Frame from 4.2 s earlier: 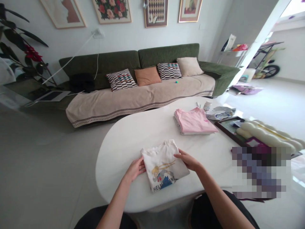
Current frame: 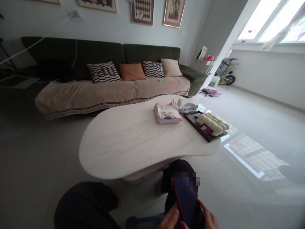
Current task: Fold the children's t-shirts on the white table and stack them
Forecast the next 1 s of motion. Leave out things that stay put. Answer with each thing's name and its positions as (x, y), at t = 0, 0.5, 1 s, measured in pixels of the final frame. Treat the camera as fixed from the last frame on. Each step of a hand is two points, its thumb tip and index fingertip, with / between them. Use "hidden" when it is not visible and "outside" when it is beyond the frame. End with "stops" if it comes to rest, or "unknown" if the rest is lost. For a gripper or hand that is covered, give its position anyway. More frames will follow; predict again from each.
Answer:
smartphone in red case: (188, 200) (186, 198) (198, 209)
left hand: (177, 209)/(181, 201) (176, 201)/(188, 195) (189, 210)/(200, 205)

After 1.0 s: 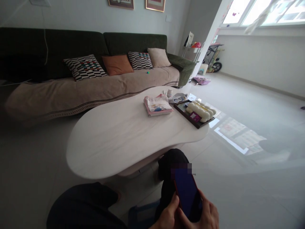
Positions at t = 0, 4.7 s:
smartphone in red case: (188, 193) (193, 153)
left hand: (179, 195)/(190, 189) (174, 173)/(179, 167)
right hand: (183, 206)/(199, 190) (189, 162)/(199, 151)

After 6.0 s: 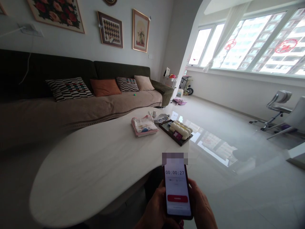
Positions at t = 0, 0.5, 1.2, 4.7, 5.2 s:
smartphone in red case: (177, 188) (177, 189) (174, 180) (163, 139) (163, 139)
right hand: (192, 182)/(181, 178) (190, 184)/(181, 179) (177, 192)/(181, 174) (152, 148)/(152, 150) (152, 129)/(153, 133)

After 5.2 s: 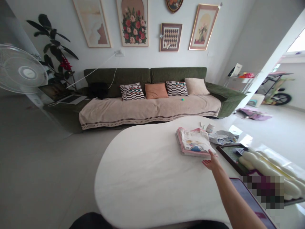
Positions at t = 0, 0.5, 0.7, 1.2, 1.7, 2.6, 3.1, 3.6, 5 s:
white t-shirt with colorful cartoon print: (195, 141) (192, 141) (187, 152) (184, 166) (183, 153) (130, 137) (128, 146) (131, 174) (145, 177)
pink t-shirt: (193, 152) (190, 151) (185, 163) (190, 176) (190, 176) (189, 145) (130, 113) (142, 154) (148, 155)
white shirt with pink print: hidden hidden hidden hidden hidden (197, 171) (197, 171) (197, 171) (117, 167)
right hand: (208, 151)/(207, 156) (196, 155)/(198, 157) (193, 168)/(194, 169) (199, 158)/(199, 154) (184, 137)/(180, 133) (194, 115)/(192, 116) (179, 113)/(177, 111) (191, 144)/(190, 145) (194, 155)/(191, 155)

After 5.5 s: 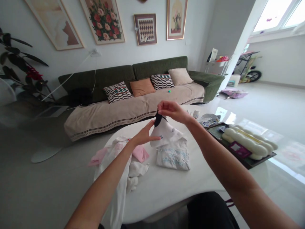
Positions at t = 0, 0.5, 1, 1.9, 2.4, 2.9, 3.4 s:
white number 7 jersey with dark trim: (166, 132) (136, 131) (96, 172) (109, 177) stops
white t-shirt with blue lettering: (173, 156) (173, 156) (174, 152) (137, 141) (96, 161) (121, 174) (119, 178)
left hand: (160, 138)/(158, 120) (128, 106)/(123, 102) (99, 134)/(98, 133) (125, 133)/(126, 127) (57, 121)/(60, 115) (103, 158)/(100, 154) (93, 196)/(93, 197)
right hand: (160, 112)/(162, 112) (161, 87)/(161, 86) (182, 136)/(180, 133) (152, 90)/(149, 89) (137, 106)/(133, 104) (156, 157)/(152, 158) (142, 178)/(144, 179)

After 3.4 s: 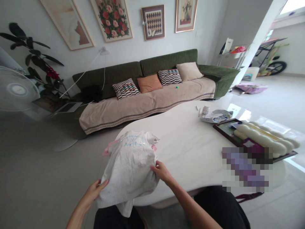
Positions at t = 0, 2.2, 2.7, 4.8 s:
white t-shirt with blue lettering: (130, 167) (175, 105) (181, 139) (178, 111)
left hand: (109, 179)/(108, 181) (133, 81)/(134, 81) (148, 150)/(153, 150) (145, 89)/(144, 90)
right hand: (151, 167)/(153, 169) (220, 73)/(215, 69) (228, 150)/(221, 146) unknown

